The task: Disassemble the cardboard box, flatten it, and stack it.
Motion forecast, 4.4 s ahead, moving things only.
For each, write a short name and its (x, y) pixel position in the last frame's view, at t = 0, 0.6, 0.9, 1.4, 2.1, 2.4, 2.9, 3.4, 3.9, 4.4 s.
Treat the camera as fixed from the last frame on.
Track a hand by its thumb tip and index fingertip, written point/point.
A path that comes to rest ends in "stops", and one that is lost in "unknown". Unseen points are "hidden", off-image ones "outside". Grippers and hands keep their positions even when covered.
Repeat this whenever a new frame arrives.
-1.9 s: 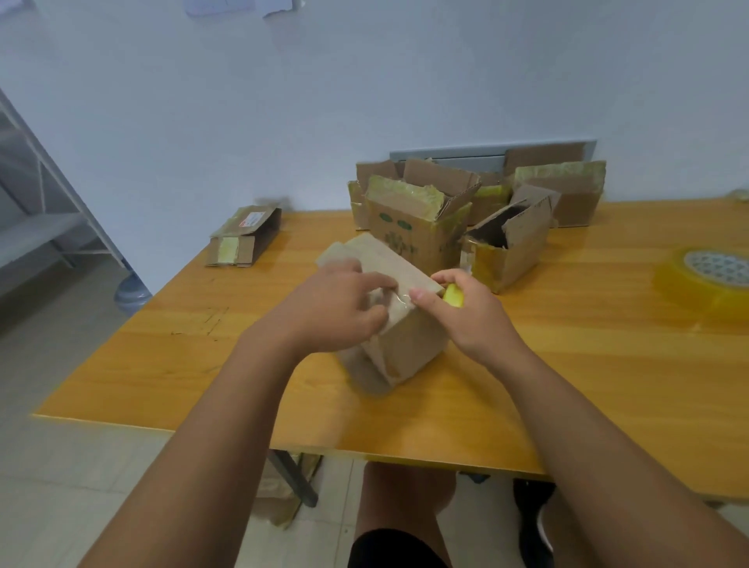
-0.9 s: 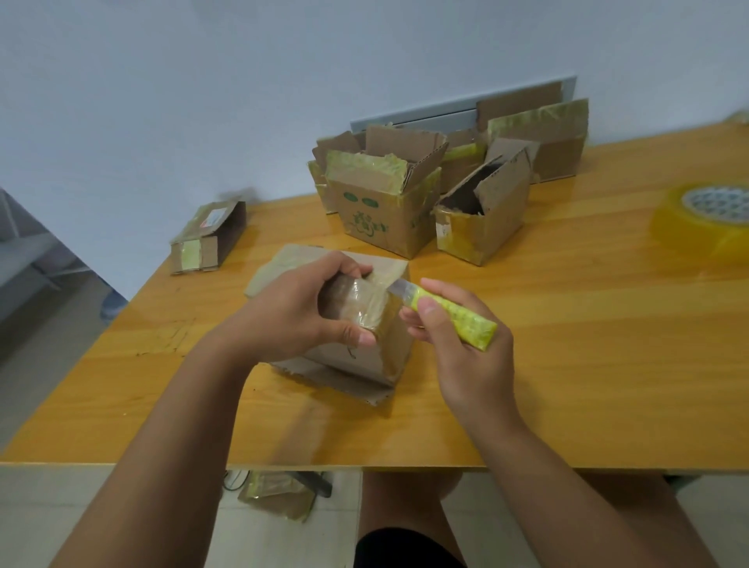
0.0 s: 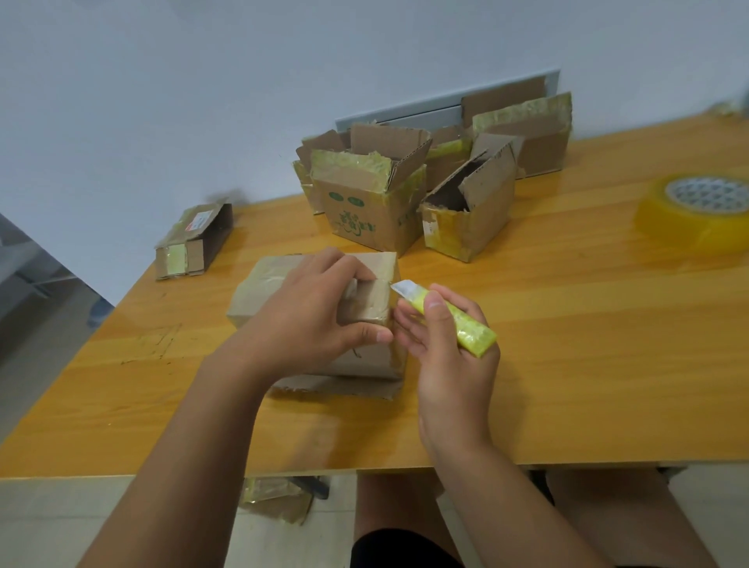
brown cardboard box with torn hole: (322, 320) (319, 317) (320, 318) (323, 321) (330, 319) (319, 319) (316, 322) (318, 328) (291, 353) (296, 320)
yellow utility knife: (446, 317) (449, 320) (453, 329) (478, 331) (432, 269) (425, 273) (436, 281) (426, 266) (429, 298) (410, 273)
left hand: (397, 334)/(378, 278) (402, 329)/(376, 269) (403, 332)/(376, 269) (405, 314)/(378, 280) (365, 236)/(362, 280) (358, 336)/(353, 349) (344, 287)/(344, 284) (354, 290)/(343, 280) (335, 298)/(286, 253) (344, 331)/(342, 272)
right hand: (432, 295)/(431, 284) (429, 302)/(424, 291) (435, 310)/(426, 300) (466, 306)/(453, 299) (406, 243)/(402, 218) (404, 251)/(394, 236) (407, 269)/(401, 242) (368, 281)/(405, 223) (384, 318)/(407, 265) (376, 285)/(383, 248)

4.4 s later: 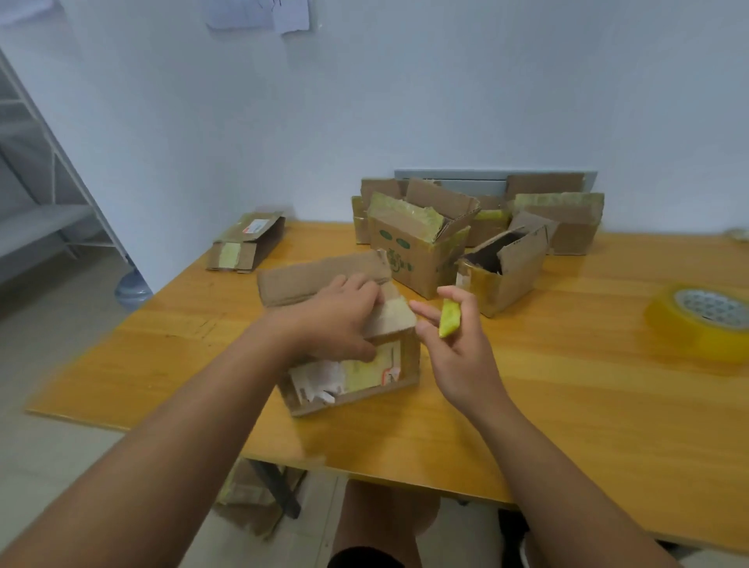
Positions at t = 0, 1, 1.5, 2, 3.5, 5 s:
brown cardboard box with torn hole: (342, 334) (355, 318) (356, 319) (354, 318) (349, 319) (338, 337)
yellow utility knife: (449, 316) (455, 340) (454, 340) (449, 346) (431, 331) (445, 331)
left hand: (381, 352)/(388, 302) (398, 288)/(393, 312) (398, 288)/(396, 310) (399, 286)/(397, 309) (351, 347)/(349, 345) (272, 337)/(280, 340)
right hand: (418, 320)/(431, 291) (439, 332)/(433, 308) (439, 332)/(436, 325) (432, 338)/(433, 331) (390, 327)/(403, 302) (408, 362)/(425, 332)

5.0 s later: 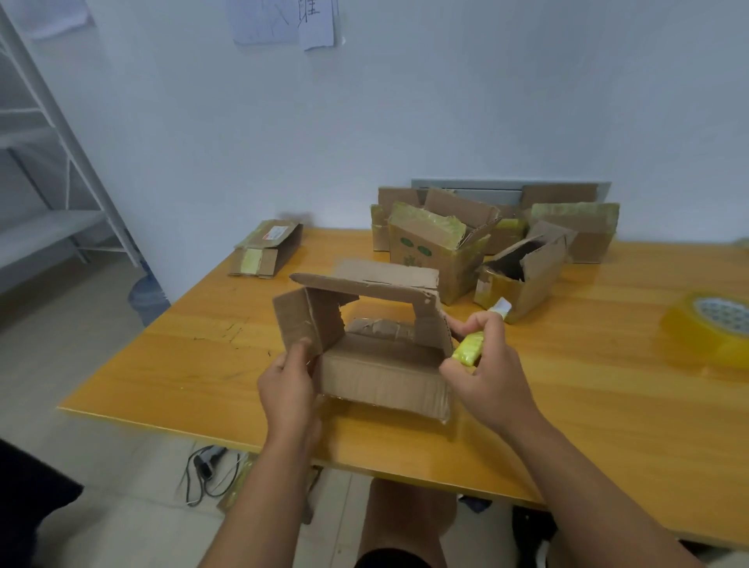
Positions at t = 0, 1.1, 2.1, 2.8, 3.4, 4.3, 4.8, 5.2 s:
brown cardboard box with torn hole: (372, 341) (342, 331) (333, 319) (324, 333) (334, 355) (355, 347) (353, 353) (347, 351)
yellow utility knife: (479, 336) (430, 316) (394, 329) (379, 335) (390, 345) (470, 352) (486, 365) (486, 365)
left hand: (306, 340)/(314, 344) (372, 349)/(381, 315) (342, 343)/(341, 307) (348, 355)/(339, 333) (355, 364)/(338, 338) (368, 346)/(333, 327) (348, 352)/(332, 324) (349, 354)/(319, 322)
right hand: (441, 365)/(459, 337) (405, 327)/(430, 306) (368, 347)/(390, 322) (339, 366)/(362, 322) (362, 374)/(371, 329) (475, 353)/(484, 347) (365, 340)/(363, 318) (368, 340)/(383, 310)

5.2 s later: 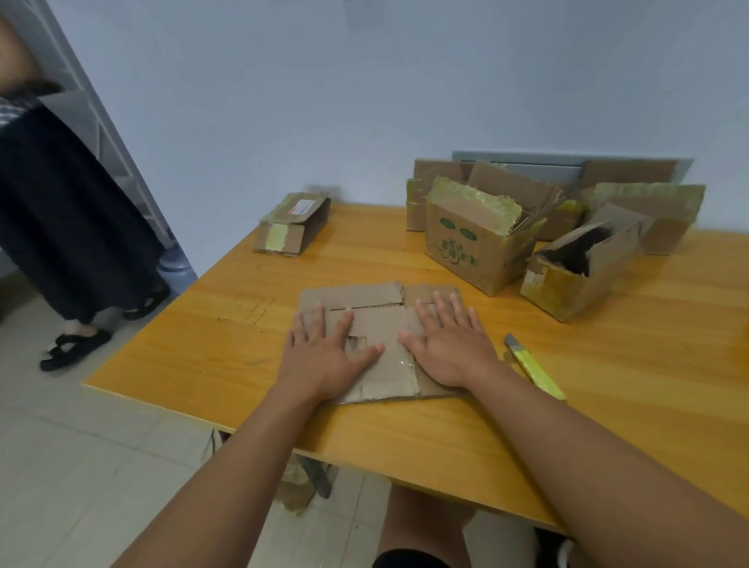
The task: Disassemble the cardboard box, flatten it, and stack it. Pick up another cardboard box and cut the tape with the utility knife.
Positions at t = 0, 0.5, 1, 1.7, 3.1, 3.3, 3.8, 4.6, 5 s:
brown cardboard box with torn hole: (378, 342) (383, 342) (373, 340) (341, 247) (325, 221) (327, 222) (328, 218) (330, 210) (330, 210)
left hand: (381, 347)/(348, 309) (383, 342)/(344, 305) (323, 318)/(304, 286) (274, 253)/(248, 220) (325, 227)/(319, 211) (329, 223)/(322, 212) (341, 224)/(336, 215) (369, 218)/(357, 200) (556, 280)/(549, 245)
right hand: (401, 332)/(418, 299) (404, 326)/(444, 296) (407, 324)/(435, 296) (406, 212)/(426, 188) (335, 227)/(340, 213) (336, 225)/(345, 213) (346, 221)/(352, 223) (382, 243)/(383, 206) (578, 275)/(573, 240)

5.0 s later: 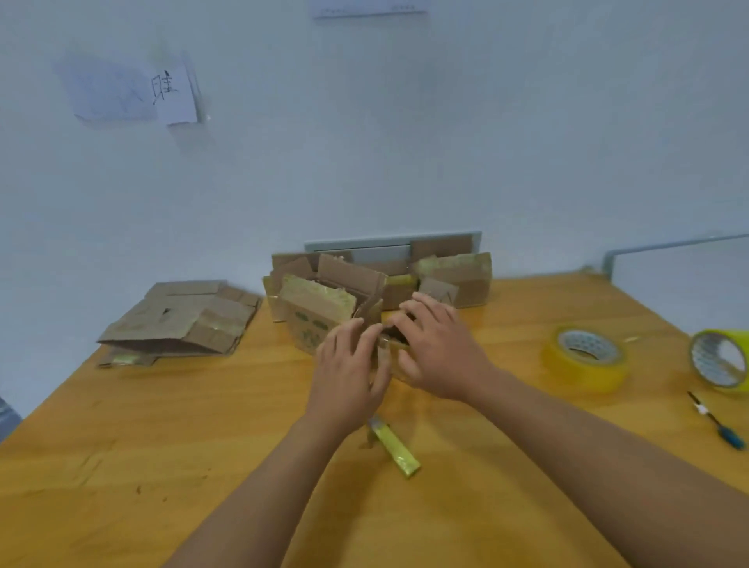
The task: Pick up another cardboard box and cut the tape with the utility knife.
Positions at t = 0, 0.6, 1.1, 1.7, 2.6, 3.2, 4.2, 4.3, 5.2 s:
yellow utility knife: (394, 446) (394, 446) (394, 446) (377, 429) (508, 338) (500, 341) (463, 354) (463, 349) (455, 345)
small narrow taped cardboard box: (421, 322) (424, 330) (413, 328) (297, 444) (450, 337) (445, 351) (440, 392) (443, 392) (445, 399)
left hand: (386, 360)/(376, 329) (428, 365)/(417, 311) (412, 355)/(388, 315) (257, 459)/(224, 420) (425, 356)/(412, 323) (439, 343)/(431, 321) (425, 365)/(420, 338) (424, 367)/(421, 343) (424, 370)/(418, 352)
right hand: (400, 353)/(393, 321) (447, 401)/(451, 373) (445, 403)/(449, 379) (374, 435)/(366, 412) (482, 337)/(502, 324) (470, 349)/(494, 322) (449, 357)/(448, 339) (448, 350)/(449, 337) (442, 347)/(441, 331)

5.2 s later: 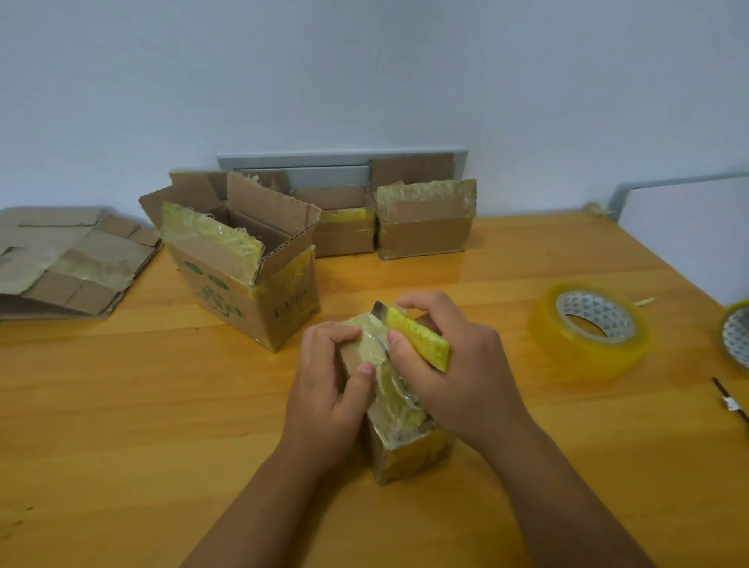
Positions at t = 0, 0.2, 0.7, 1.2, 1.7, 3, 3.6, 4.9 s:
yellow utility knife: (412, 335) (415, 336) (419, 336) (408, 331) (403, 336) (409, 350) (410, 352) (495, 317)
small narrow taped cardboard box: (396, 398) (396, 398) (395, 394) (394, 396) (393, 396) (393, 395) (385, 376) (396, 376)
left hand: (365, 361)/(360, 331) (365, 361)/(360, 330) (366, 361)/(359, 330) (368, 362)/(363, 326) (367, 361)/(362, 330) (367, 362)/(362, 331) (360, 346)/(357, 315) (360, 347)/(357, 314)
right hand: (392, 332)/(392, 307) (395, 336)/(399, 321) (400, 332)/(402, 328) (389, 330)/(386, 307) (385, 334)/(381, 313) (393, 347)/(391, 337) (394, 348)/(391, 338) (486, 307)/(484, 323)

